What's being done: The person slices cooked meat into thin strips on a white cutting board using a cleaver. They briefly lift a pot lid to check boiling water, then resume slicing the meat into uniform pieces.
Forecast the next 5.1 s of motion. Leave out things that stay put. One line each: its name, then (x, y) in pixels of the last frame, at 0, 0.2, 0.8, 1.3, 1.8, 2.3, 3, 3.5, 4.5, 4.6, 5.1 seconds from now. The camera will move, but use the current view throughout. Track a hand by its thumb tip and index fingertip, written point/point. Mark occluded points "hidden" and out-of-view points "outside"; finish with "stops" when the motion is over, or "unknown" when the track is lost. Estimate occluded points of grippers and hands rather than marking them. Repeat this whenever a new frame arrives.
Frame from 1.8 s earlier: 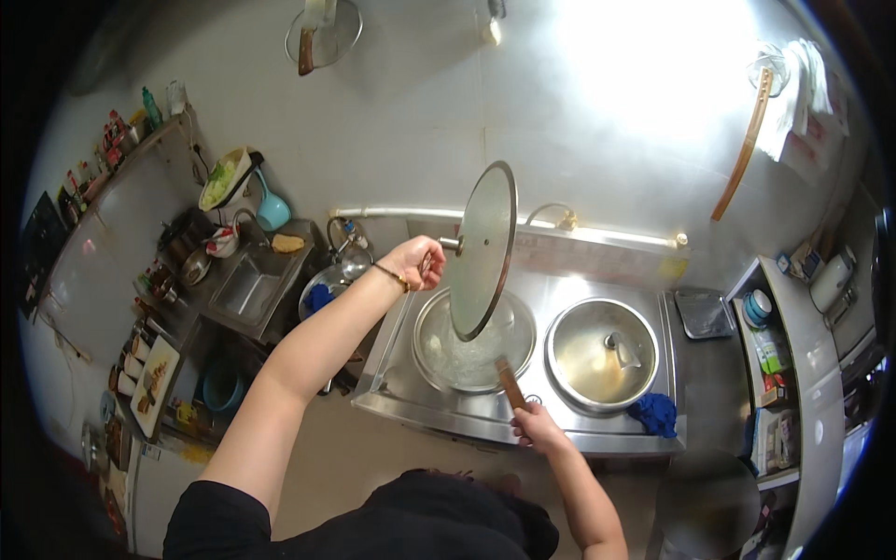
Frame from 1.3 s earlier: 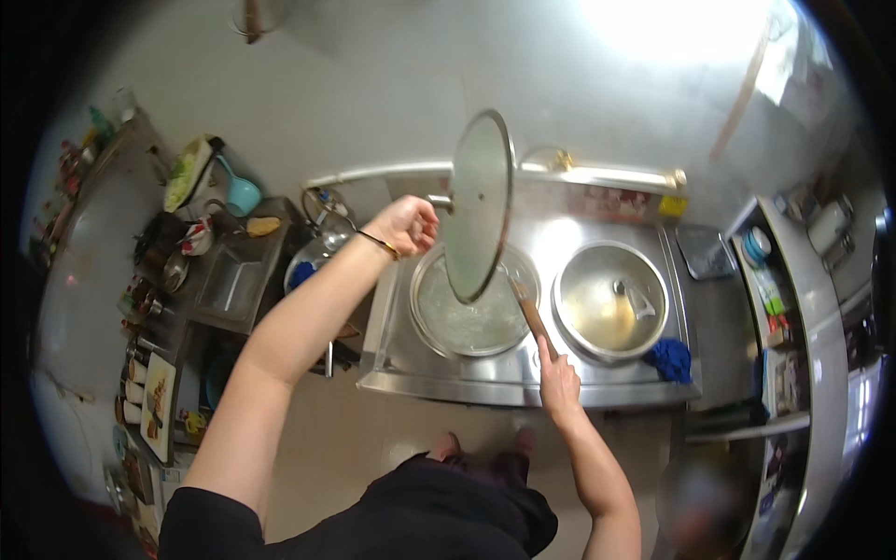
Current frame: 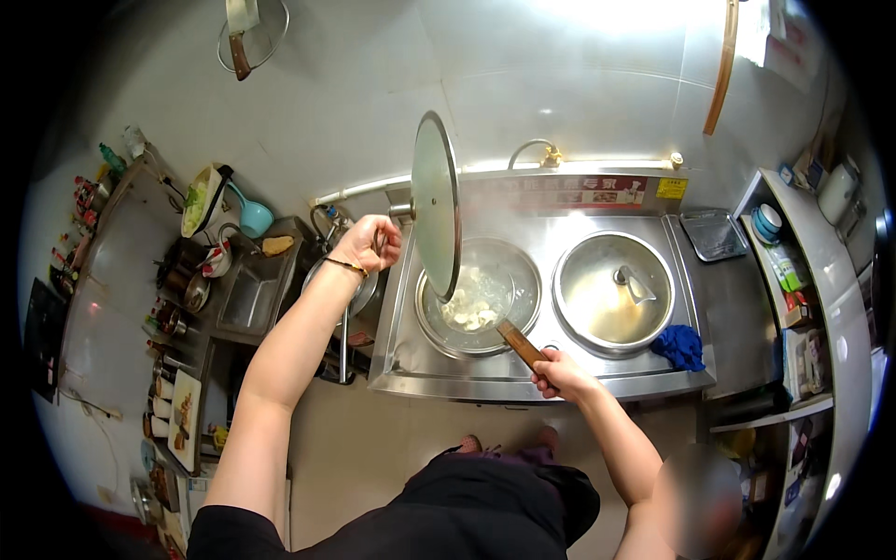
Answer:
glass pot lid: (435, 204) (443, 229) (451, 266) (480, 292) (487, 294) (483, 295) (433, 309) hidden hidden hidden hidden
wire skimmer with wooden handle: (504, 328) (525, 324) (549, 289) (650, 271) (718, 257) (711, 256) hidden hidden hidden hidden hidden
steel cleaver: hidden hidden hidden hidden hidden hidden (175, 425) (175, 425) (166, 411) (161, 408) (176, 430)
left hand: (391, 231)/(387, 228) (405, 249)/(399, 251) (414, 282)/(406, 281) (453, 301)/(451, 301) (477, 314)/(457, 305) (482, 308)/(463, 300) (276, 405)/(255, 406) (233, 459)/(229, 462) (192, 451)/(188, 451) (193, 448)/(186, 448) (197, 442)/(192, 438)
right hand: (535, 367)/(529, 362) (551, 368)/(551, 361) (586, 361)/(585, 325) (678, 335)/(676, 316) (725, 288)/(723, 290) (717, 295)/(726, 298) (346, 393)/(347, 385) (245, 453)/(246, 448) (190, 416)/(186, 405) (187, 415)/(184, 406) (197, 431)/(198, 426)

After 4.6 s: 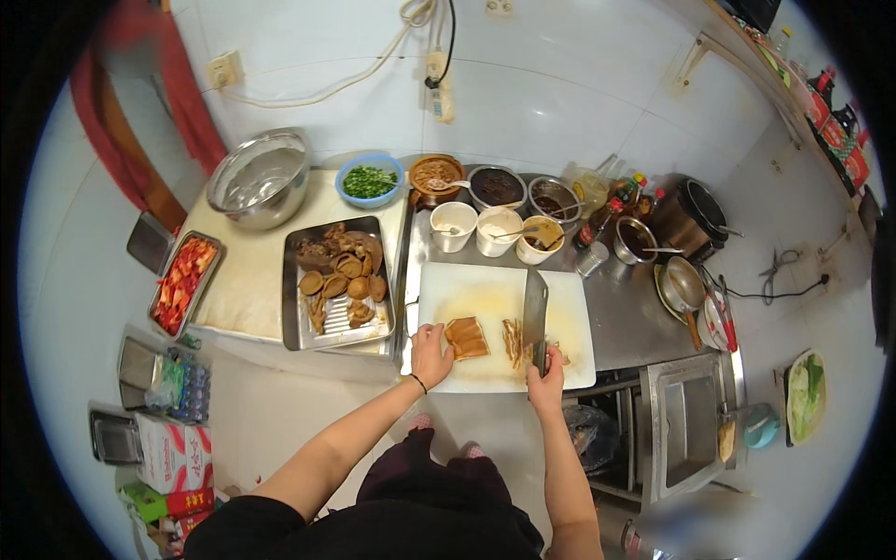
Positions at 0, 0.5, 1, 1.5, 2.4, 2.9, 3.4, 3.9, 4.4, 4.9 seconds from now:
steel cleaver: (536, 312) (491, 340) (478, 351) (477, 348) (483, 346) (478, 347) (473, 340) (484, 351) (489, 345) (482, 351)
left hand: (450, 348)/(442, 326) (465, 352)/(465, 333) (464, 353)/(465, 330) (464, 350)/(460, 332) (464, 349)/(462, 326) (463, 350)/(460, 330) (460, 353)/(457, 335) (463, 352)/(462, 326) (466, 355)/(461, 331) (462, 360)/(452, 342)
right hand: (530, 365)/(541, 347) (495, 370)/(506, 370) (476, 379)/(485, 365) (468, 375)/(478, 363) (478, 368)/(485, 360) (472, 374)/(480, 362) (462, 364)/(474, 356) (476, 372)/(485, 363) (490, 374)/(495, 365) (481, 381)/(485, 366)

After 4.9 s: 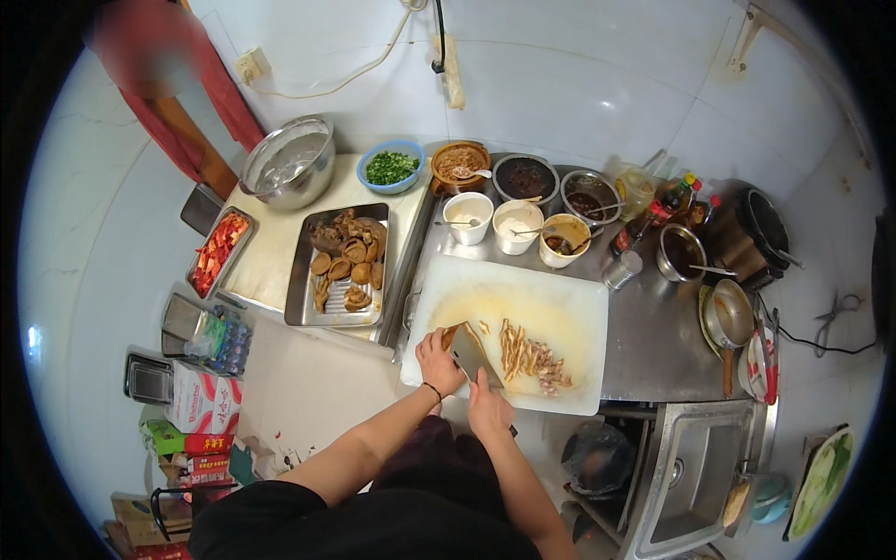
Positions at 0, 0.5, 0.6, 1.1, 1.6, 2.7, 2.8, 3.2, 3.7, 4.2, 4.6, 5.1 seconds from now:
steel cleaver: (475, 356) (472, 351) (469, 349) (482, 359) (475, 358) (485, 351) (475, 350) (472, 354) (465, 337) (477, 355) (540, 351) (569, 378)
left hand: (463, 360)/(457, 340) (459, 360)/(454, 338) (460, 361)/(455, 341) (468, 363)/(462, 333) (467, 362)/(459, 336) (466, 359)/(459, 331) (465, 358)/(459, 333) (463, 356)/(456, 335) (460, 355)/(455, 339) (460, 357)/(461, 329) (461, 356)/(461, 331) (461, 355)/(439, 323)
right hand: (473, 386)/(484, 370) (467, 377)/(481, 364) (465, 374)/(479, 361) (483, 387)/(495, 375) (479, 388)/(489, 373) (487, 377)/(496, 367) (478, 378)/(488, 369) (471, 379)/(484, 367) (463, 354)/(475, 355) (484, 376)/(487, 381) (550, 362)/(538, 378) (560, 389)/(550, 390)

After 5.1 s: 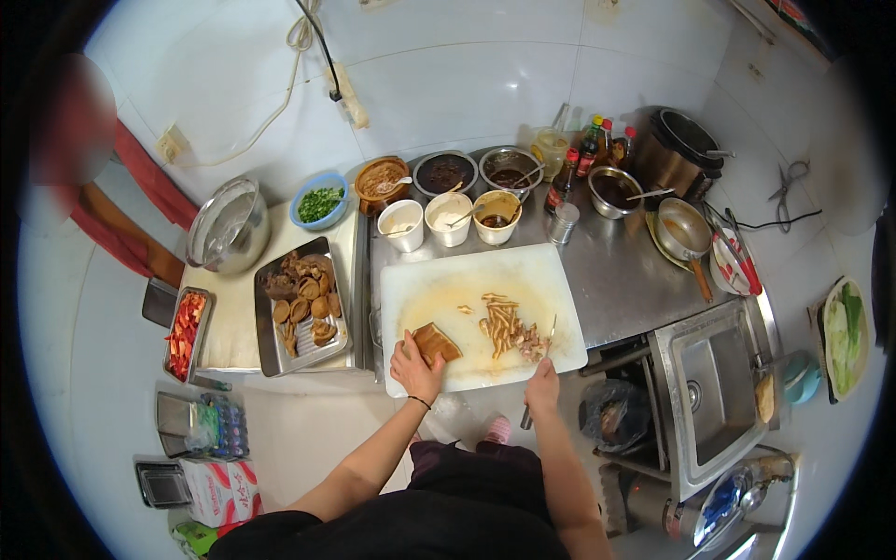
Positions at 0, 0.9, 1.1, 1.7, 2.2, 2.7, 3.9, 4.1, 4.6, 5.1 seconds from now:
steel cleaver: (549, 343) (522, 323) (521, 314) (482, 326) (471, 334) (470, 339) (456, 344) (460, 344) (456, 333) (454, 330)
left hand: (438, 356)/(406, 332) (434, 357)/(412, 329) (435, 354)/(422, 320) (431, 354)/(406, 330) (437, 348)/(428, 316) (436, 341)/(423, 314) (436, 341)/(431, 322) (435, 340)/(435, 322) (443, 338)/(436, 322) (446, 336)/(437, 323)
right hand: (544, 356)/(535, 361) (523, 339)/(519, 337) (519, 335)/(516, 332) (488, 348)/(486, 347) (479, 354)/(475, 357) (480, 358)/(478, 357) (464, 368)/(472, 353) (464, 369)/(473, 357) (467, 350)/(472, 353) (466, 344)/(468, 350)

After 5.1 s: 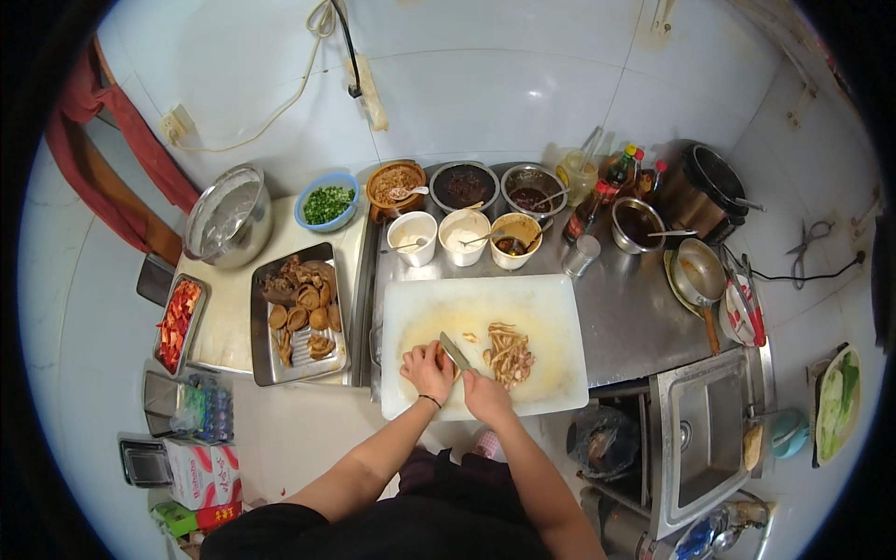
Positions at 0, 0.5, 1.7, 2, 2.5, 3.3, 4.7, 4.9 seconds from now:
steel cleaver: (456, 356) (467, 368) (458, 364) (458, 358) (446, 361) (449, 378) stops
right hand: (467, 372)/(468, 376) (481, 391)/(481, 389) (468, 383)/(471, 384) (467, 375)/(470, 381) (456, 381)/(458, 384) (461, 403)/(467, 398) stops

